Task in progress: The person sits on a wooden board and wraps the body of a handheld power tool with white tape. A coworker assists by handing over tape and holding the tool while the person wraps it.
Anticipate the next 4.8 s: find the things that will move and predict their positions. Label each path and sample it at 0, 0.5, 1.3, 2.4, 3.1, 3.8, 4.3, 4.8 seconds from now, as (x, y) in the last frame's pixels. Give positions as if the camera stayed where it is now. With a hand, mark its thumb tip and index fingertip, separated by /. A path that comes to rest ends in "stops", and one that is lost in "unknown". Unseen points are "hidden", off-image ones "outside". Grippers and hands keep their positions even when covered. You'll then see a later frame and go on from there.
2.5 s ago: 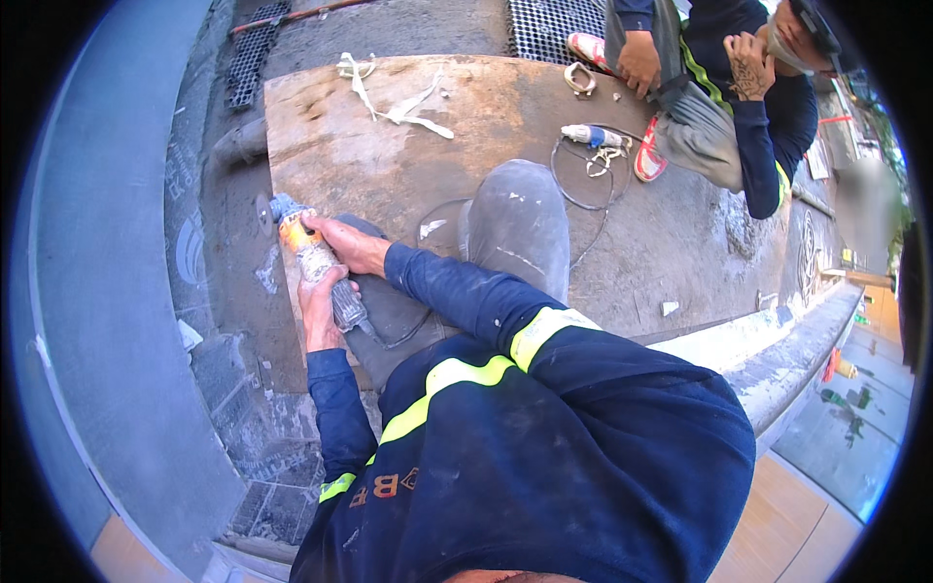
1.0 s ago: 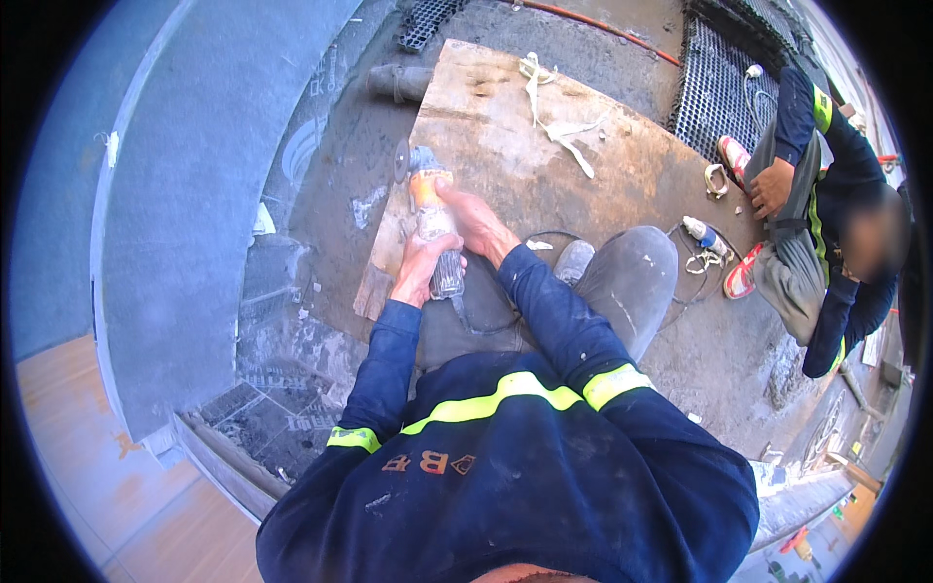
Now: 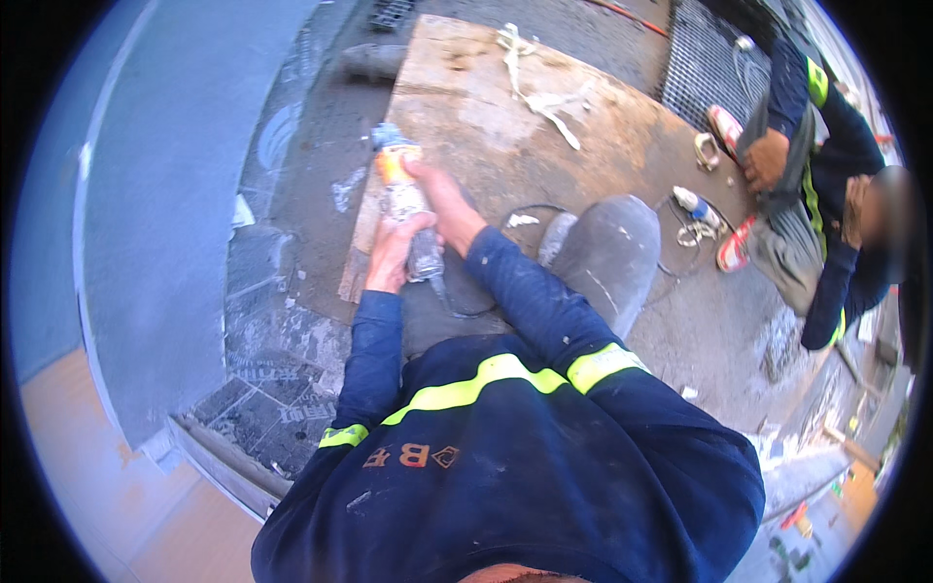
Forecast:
orange and grey angle grinder: (407, 201) (376, 218) (349, 226) (383, 191) (372, 206) (377, 206) (416, 183) (390, 277)
left hand: (429, 218)/(428, 209) (403, 237)/(399, 226) (346, 220)/(360, 220) (381, 172)/(395, 179) (368, 183)/(382, 187) (372, 188)/(381, 199) (416, 181)/(426, 211) (384, 272)/(412, 289)
right hand: (408, 162)/(397, 177) (383, 169)/(376, 198) (357, 181)/(355, 210) (396, 155)/(393, 172) (384, 160)/(380, 191) (389, 165)/(387, 188) (426, 150)/(416, 160) (373, 248)/(373, 263)

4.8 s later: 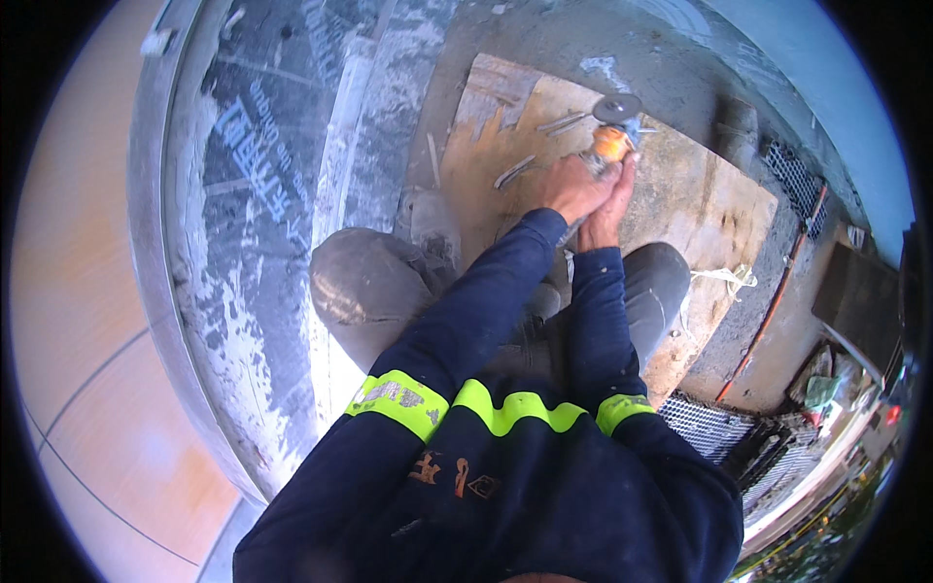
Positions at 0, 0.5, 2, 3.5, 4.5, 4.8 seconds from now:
orange and grey angle grinder: (599, 165) (490, 158) (571, 150) (622, 196) (608, 181) (607, 182)
left hand: (618, 171)/(576, 181) (507, 154)/(482, 178) (582, 130)/(562, 148) (640, 216)/(635, 198) (627, 179)/(625, 160) (625, 187)/(634, 168)
right hand: (638, 159)/(610, 145) (522, 135)/(491, 135) (616, 136)/(579, 135) (667, 188)/(644, 167) (650, 164)/(625, 163) (652, 165)/(624, 161)

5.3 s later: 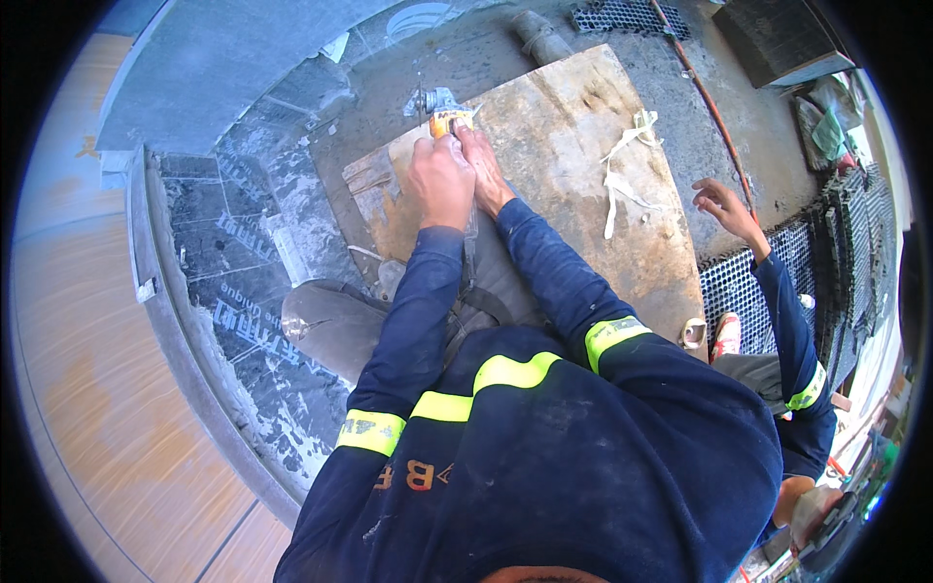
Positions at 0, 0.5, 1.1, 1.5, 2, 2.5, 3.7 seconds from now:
orange and grey angle grinder: (456, 160) (449, 161) (450, 162) (453, 158) (434, 165) (362, 194) (504, 136)
left hand: (458, 148)/(451, 141) (441, 154)/(429, 147) (439, 144)/(429, 145) (449, 166)/(418, 159) (461, 206)/(440, 177) (402, 230)/(357, 209) (492, 188)/(487, 151)
right hand: (455, 128)/(455, 139) (461, 124)/(454, 141) (457, 122)/(453, 141) (464, 121)/(459, 134) (417, 155)/(428, 143) (346, 205)/(347, 184) (501, 119)/(507, 124)

